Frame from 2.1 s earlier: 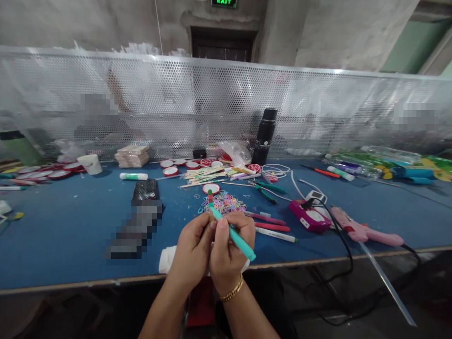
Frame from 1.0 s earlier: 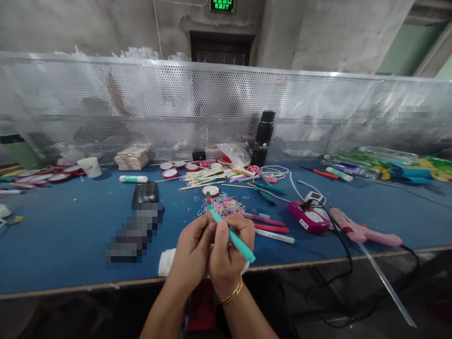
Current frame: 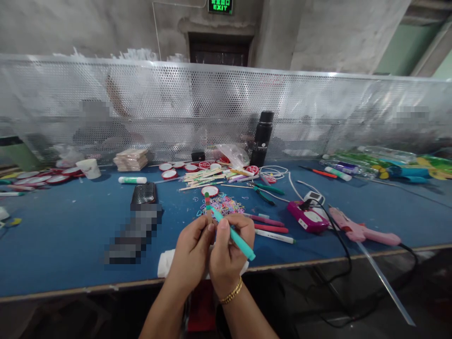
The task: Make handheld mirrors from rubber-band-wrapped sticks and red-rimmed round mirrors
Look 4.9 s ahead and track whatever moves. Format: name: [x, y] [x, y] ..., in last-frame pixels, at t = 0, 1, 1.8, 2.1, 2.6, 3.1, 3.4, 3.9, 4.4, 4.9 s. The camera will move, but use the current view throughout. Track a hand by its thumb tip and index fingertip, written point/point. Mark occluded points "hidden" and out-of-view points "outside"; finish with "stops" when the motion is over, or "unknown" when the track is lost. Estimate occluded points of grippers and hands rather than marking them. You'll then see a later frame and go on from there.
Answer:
teal marker pen: [233, 234] [225, 220] [224, 221] [225, 224] [226, 225] [240, 232] [233, 238] [231, 243] stops
left hand: [217, 222]/[218, 235] [219, 221]/[217, 228] [216, 221]/[220, 217] [215, 223]/[222, 216] [216, 223]/[223, 219] [214, 223]/[218, 234] [217, 224]/[216, 239] [218, 223]/[221, 232] [218, 224]/[219, 236] [217, 224]/[218, 236]
right hand: [227, 221]/[223, 224] [217, 212]/[221, 201] [212, 212]/[219, 203] [212, 214]/[220, 204] [215, 215]/[221, 206] [238, 228]/[236, 208] [226, 230]/[224, 224] [221, 230]/[220, 230] stops

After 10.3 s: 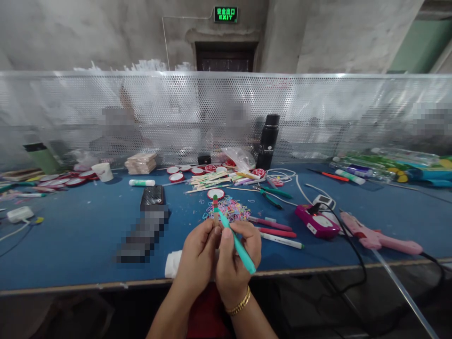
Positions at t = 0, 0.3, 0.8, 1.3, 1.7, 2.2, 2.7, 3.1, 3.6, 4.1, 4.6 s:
teal marker pen: [237, 244] [237, 241] [237, 245] [236, 242] [238, 245] [236, 245] [243, 242] [237, 238] [236, 234] [259, 211] [269, 210]
wooden stick with red and green stripes: [216, 210] [216, 210] [216, 210] [215, 210] [216, 210] [216, 210] [209, 210] [215, 211] [206, 209] [201, 207] [199, 211]
left hand: [220, 226]/[221, 240] [221, 226]/[221, 240] [221, 226]/[224, 237] [220, 226]/[222, 239] [221, 226]/[223, 239] [222, 227]/[223, 239] [216, 223]/[217, 239] [217, 224]/[217, 242] [214, 221]/[217, 232] [211, 214]/[212, 222] [209, 218]/[209, 221]
right hand: [229, 230]/[229, 230] [229, 230]/[229, 229] [229, 231]/[229, 230] [229, 230]/[229, 230] [229, 231]/[229, 230] [228, 231]/[228, 230] [235, 229]/[232, 219] [223, 228]/[225, 221] [224, 227]/[225, 217] [248, 210]/[248, 203] [266, 215]/[264, 207]

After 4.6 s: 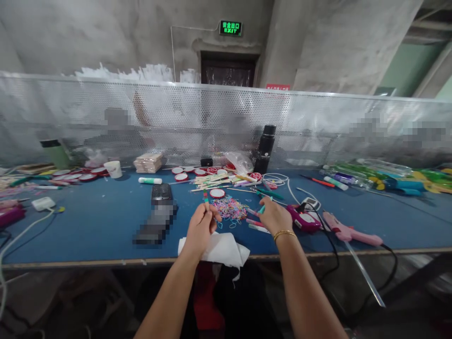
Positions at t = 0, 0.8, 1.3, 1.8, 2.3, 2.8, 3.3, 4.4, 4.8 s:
teal marker pen: [264, 207] [234, 218] [236, 232] [234, 229] [240, 221] [261, 211] [265, 215] stops
wooden stick with red and green stripes: [207, 203] [205, 203] [194, 202] [199, 203] [202, 205] [202, 200] [206, 202] [206, 199] [209, 198]
clear marker cap: hidden [217, 211] [210, 208] [214, 211] [219, 212] [246, 198] [250, 208] stops
left hand: [215, 209]/[215, 212] [223, 209]/[217, 217] [209, 204]/[210, 209] [215, 206]/[214, 210] [220, 209]/[220, 210] [215, 206]/[214, 207] [216, 205]/[220, 208] [215, 204]/[218, 199] [202, 198]/[199, 193]
right hand: [261, 212]/[260, 205] [221, 217]/[222, 212] [234, 229]/[231, 225] [231, 226]/[228, 223] [241, 217]/[234, 219] [262, 209]/[255, 206] [268, 216]/[263, 213] [213, 212]/[207, 213] [212, 210]/[208, 209]

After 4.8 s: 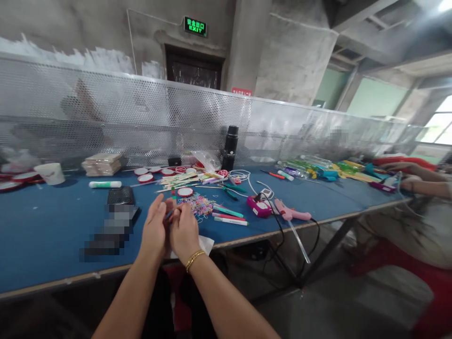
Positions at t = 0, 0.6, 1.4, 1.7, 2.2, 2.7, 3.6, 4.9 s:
wooden stick with red and green stripes: [174, 200] [174, 192] [173, 194] [172, 193] [173, 192] [173, 191] [167, 192] [166, 193]
pink hot glue gun: [288, 213] [288, 213] [288, 213] [288, 213] [288, 213] [288, 213] [288, 213] [329, 209]
left hand: [166, 200]/[163, 196] [148, 204]/[152, 201] [177, 200]/[177, 201] [177, 201]/[176, 201] [176, 201]/[177, 200] [178, 201]/[177, 200] [175, 198]/[175, 198] [177, 198]/[175, 203]
right hand: [178, 212]/[173, 210] [175, 203]/[172, 208] [176, 202]/[172, 206] [174, 204]/[170, 207] [175, 203]/[170, 207] [176, 203]/[171, 206] [190, 206]/[192, 193] [316, 213]/[311, 194]

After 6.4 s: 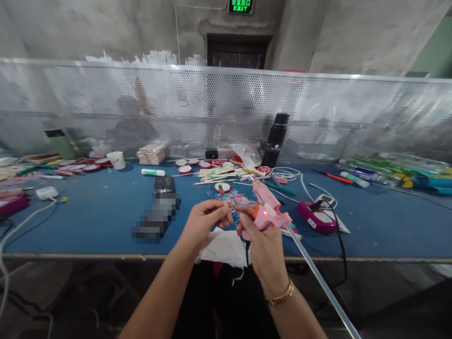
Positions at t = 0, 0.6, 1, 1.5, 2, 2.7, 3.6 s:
pink hot glue gun: [268, 213] [258, 214] [258, 212] [259, 214] [257, 214] [269, 222] [260, 246]
left hand: [233, 208]/[230, 208] [233, 209]/[232, 208] [231, 207]/[229, 206] [229, 204]/[226, 205] [223, 201]/[222, 200] [217, 196]/[214, 200] [221, 201]/[217, 201]
right hand: [240, 213]/[239, 211] [232, 213]/[233, 220] [236, 213]/[235, 222] [235, 213]/[235, 219] [232, 216]/[236, 226] [253, 224]/[245, 228] [257, 254]/[239, 249]

